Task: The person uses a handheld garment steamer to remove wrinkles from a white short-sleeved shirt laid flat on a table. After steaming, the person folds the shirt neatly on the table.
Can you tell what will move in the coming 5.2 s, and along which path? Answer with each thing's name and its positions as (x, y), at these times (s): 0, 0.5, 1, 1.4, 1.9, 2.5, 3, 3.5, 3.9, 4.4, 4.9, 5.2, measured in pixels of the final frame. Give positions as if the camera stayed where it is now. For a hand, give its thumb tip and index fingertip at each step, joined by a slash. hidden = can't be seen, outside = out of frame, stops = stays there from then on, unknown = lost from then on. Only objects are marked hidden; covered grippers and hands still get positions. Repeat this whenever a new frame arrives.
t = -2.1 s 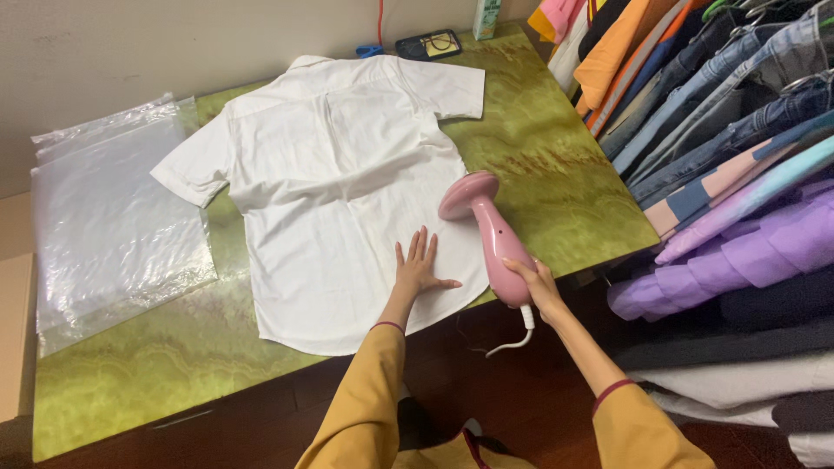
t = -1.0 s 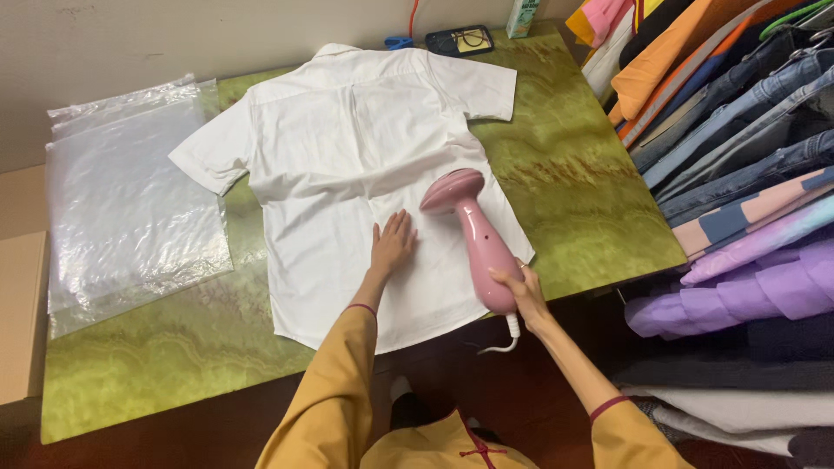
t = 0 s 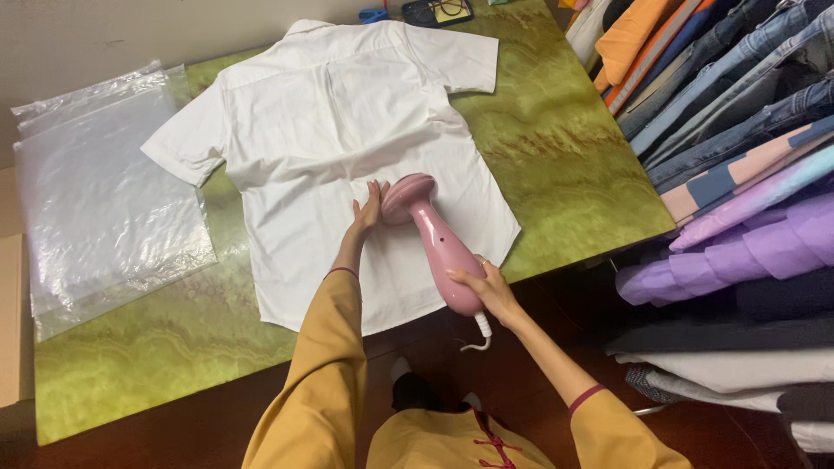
pink handheld garment steamer: (437, 242) (461, 275) (487, 322) (483, 317) (511, 349) (528, 341) (498, 294) (498, 289) (445, 219) (450, 230) (459, 223) (503, 253)
left hand: (370, 180)/(387, 181) (378, 196)/(392, 197) (391, 232)/(397, 230) (395, 253)/(405, 247) (408, 266)/(413, 260) (430, 279)/(417, 240) (451, 306)/(416, 250) (455, 283)/(412, 236) (457, 285)/(411, 237) (452, 284)/(405, 231) (439, 252)/(399, 216) (441, 257)/(411, 204)
right hand: (444, 276)/(452, 263) (475, 310)/(478, 294) (508, 360)/(507, 345) (502, 354)/(502, 335) (535, 388)/(533, 362) (548, 380)/(542, 363) (512, 327)/(514, 310) (506, 323)/(509, 305) (445, 250)/(456, 239) (452, 259)/(462, 251) (466, 256)/(472, 240) (515, 287)/(516, 269)

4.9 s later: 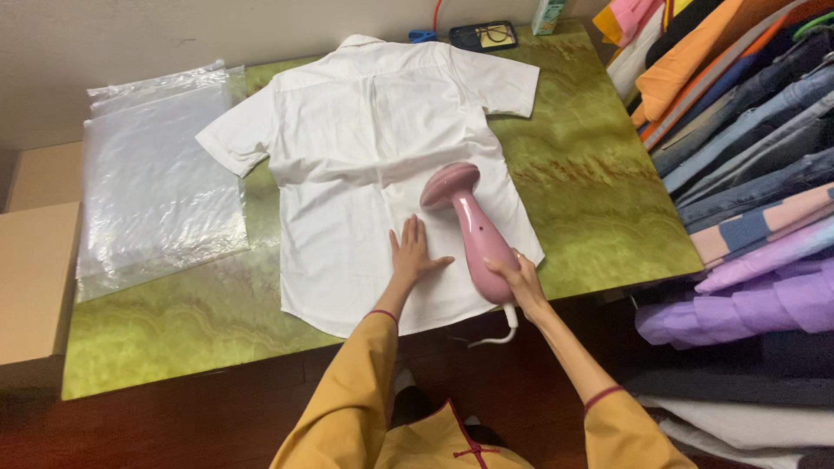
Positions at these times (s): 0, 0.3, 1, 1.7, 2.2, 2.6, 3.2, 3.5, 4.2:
pink handheld garment steamer: (477, 232) (517, 267) (559, 303) (558, 330) (420, 307) (385, 368) (371, 309) (387, 316) (377, 286)
left hand: (455, 261)/(420, 222) (456, 266)/(433, 212) (454, 268)/(452, 219) (459, 239)/(457, 232) (447, 309)/(429, 298) (406, 373)/(395, 360) (392, 309)/(384, 301) (406, 314)/(400, 310) (393, 283)/(387, 280)
right hand: (481, 263)/(488, 250) (525, 300)/(528, 284) (576, 335)/(572, 322) (575, 369)/(570, 353) (452, 322)/(442, 313) (443, 309)/(449, 276) (439, 316)/(448, 277) (440, 314)/(449, 276) (418, 279)/(422, 252)

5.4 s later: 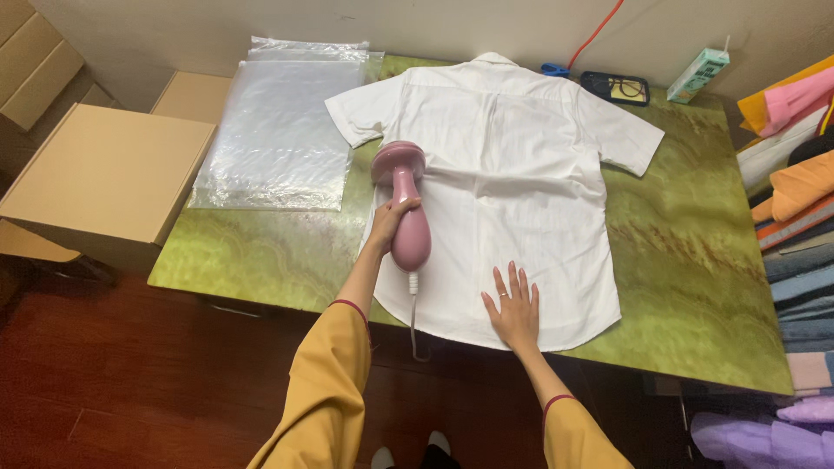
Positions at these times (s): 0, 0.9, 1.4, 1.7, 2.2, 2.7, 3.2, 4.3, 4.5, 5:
pink handheld garment steamer: (407, 203) (404, 268) (382, 321) (390, 311) (395, 356) (422, 312) (430, 353) (452, 349) (442, 363) (494, 349)
left hand: (422, 203)/(412, 203) (421, 268)/(414, 263) (399, 326)/(396, 316) (409, 315)/(403, 306) (409, 362)/(404, 352) (440, 314)/(434, 308) (448, 360)/(439, 352) (474, 353)/(460, 343) (468, 367)/(449, 351) (446, 303)/(443, 302)
right hand: (482, 294)/(495, 270) (471, 315)/(494, 293) (466, 337)/(487, 310) (468, 349)/(488, 319) (473, 346)/(490, 316) (477, 350)/(489, 315) (480, 354)/(491, 316) (494, 372)/(497, 324) (498, 349)/(497, 328) (488, 357)/(485, 342)

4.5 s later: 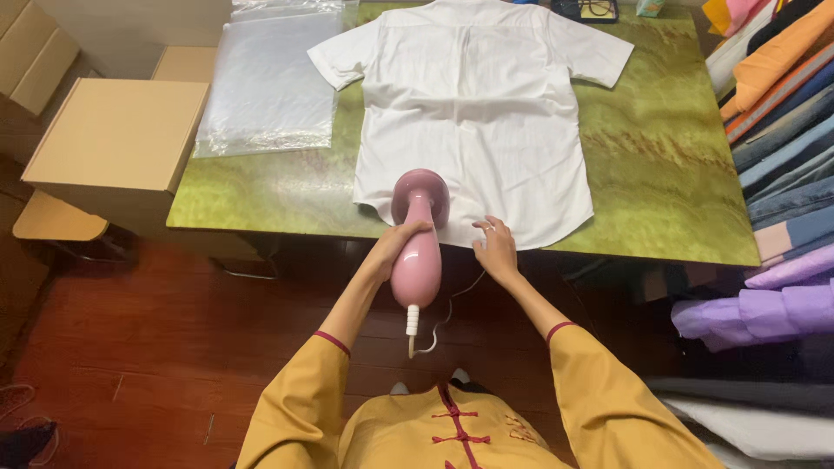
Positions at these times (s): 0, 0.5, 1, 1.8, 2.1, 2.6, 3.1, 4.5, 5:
pink handheld garment steamer: (418, 236) (465, 221) (452, 231) (458, 167) (475, 192) (515, 261) (521, 264) (640, 180) (640, 180)
left hand: (437, 228)/(427, 233) (423, 198)/(423, 203) (420, 236)/(397, 210) (446, 224)/(405, 191) (421, 203)/(406, 192) (426, 212)/(408, 195) (427, 213)/(406, 195) (411, 210)/(405, 205) (400, 186)/(400, 183)
right hand: (477, 243)/(475, 226) (455, 222)/(457, 219) (442, 228)/(445, 225) (448, 159)/(453, 161) (467, 186)/(467, 183) (510, 267)/(500, 256) (518, 271)/(509, 259) (589, 191)/(600, 161) (529, 181)/(544, 205)

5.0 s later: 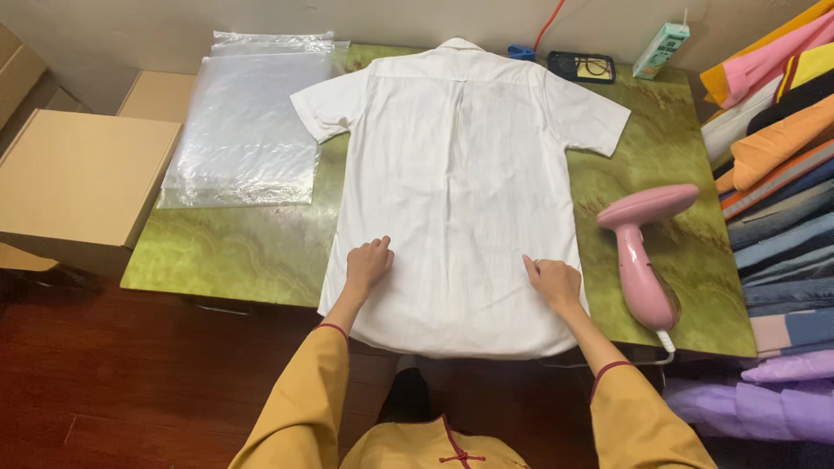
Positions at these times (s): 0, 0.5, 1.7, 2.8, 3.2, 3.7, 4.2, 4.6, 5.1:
white short-sleeved shirt: (452, 193) (449, 190) (452, 180) (452, 180) (452, 180) (453, 194) (452, 197) (454, 202) (455, 174)
left hand: (385, 253)/(385, 249) (396, 201)/(394, 201) (421, 90)/(413, 77) (395, 163)/(391, 147) (414, 226)/(409, 206) (335, 304)/(318, 296) (335, 304)/(329, 315) (324, 301)/(313, 284) (342, 182)/(345, 176)
right hand: (522, 259)/(538, 284) (518, 207)/(527, 219) (501, 104)/(514, 89) (508, 171)/(517, 153) (505, 245)/(518, 223) (566, 328)/(589, 318) (566, 331)/(590, 332) (580, 331)/(581, 314) (590, 210)/(586, 205)

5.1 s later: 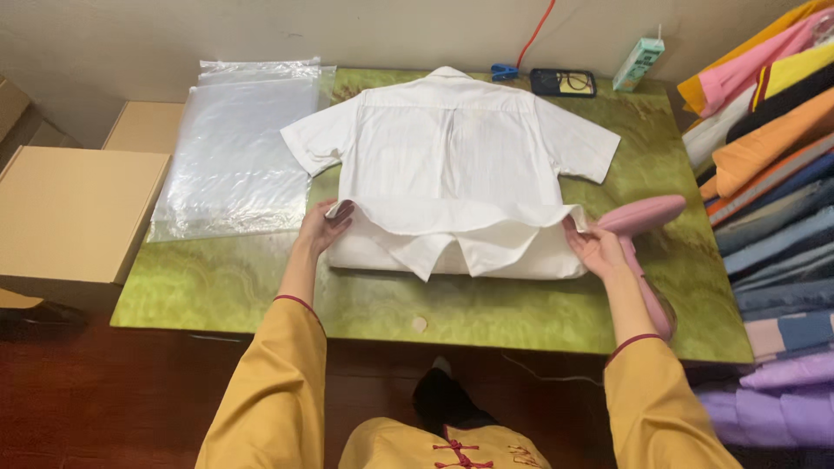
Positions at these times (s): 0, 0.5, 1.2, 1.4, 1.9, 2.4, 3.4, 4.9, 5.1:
white short-sleeved shirt: (447, 191) (446, 182) (449, 180) (448, 181) (447, 180) (449, 176) (448, 182) (452, 175) (452, 175)
left hand: (336, 206)/(338, 200) (390, 214)/(381, 233) (369, 197)/(366, 186) (343, 208)/(321, 201) (340, 219)/(335, 227) (330, 236)/(327, 246) (342, 205)/(339, 203) (433, 227)/(414, 207) (460, 234)/(449, 212)
right hand: (583, 224)/(578, 219) (504, 222)/(507, 230) (523, 210)/(532, 192) (552, 216)/(575, 199) (564, 227)/(575, 223) (565, 250)/(570, 249) (553, 212)/(559, 211) (490, 234)/(502, 218) (460, 235)/(460, 214)

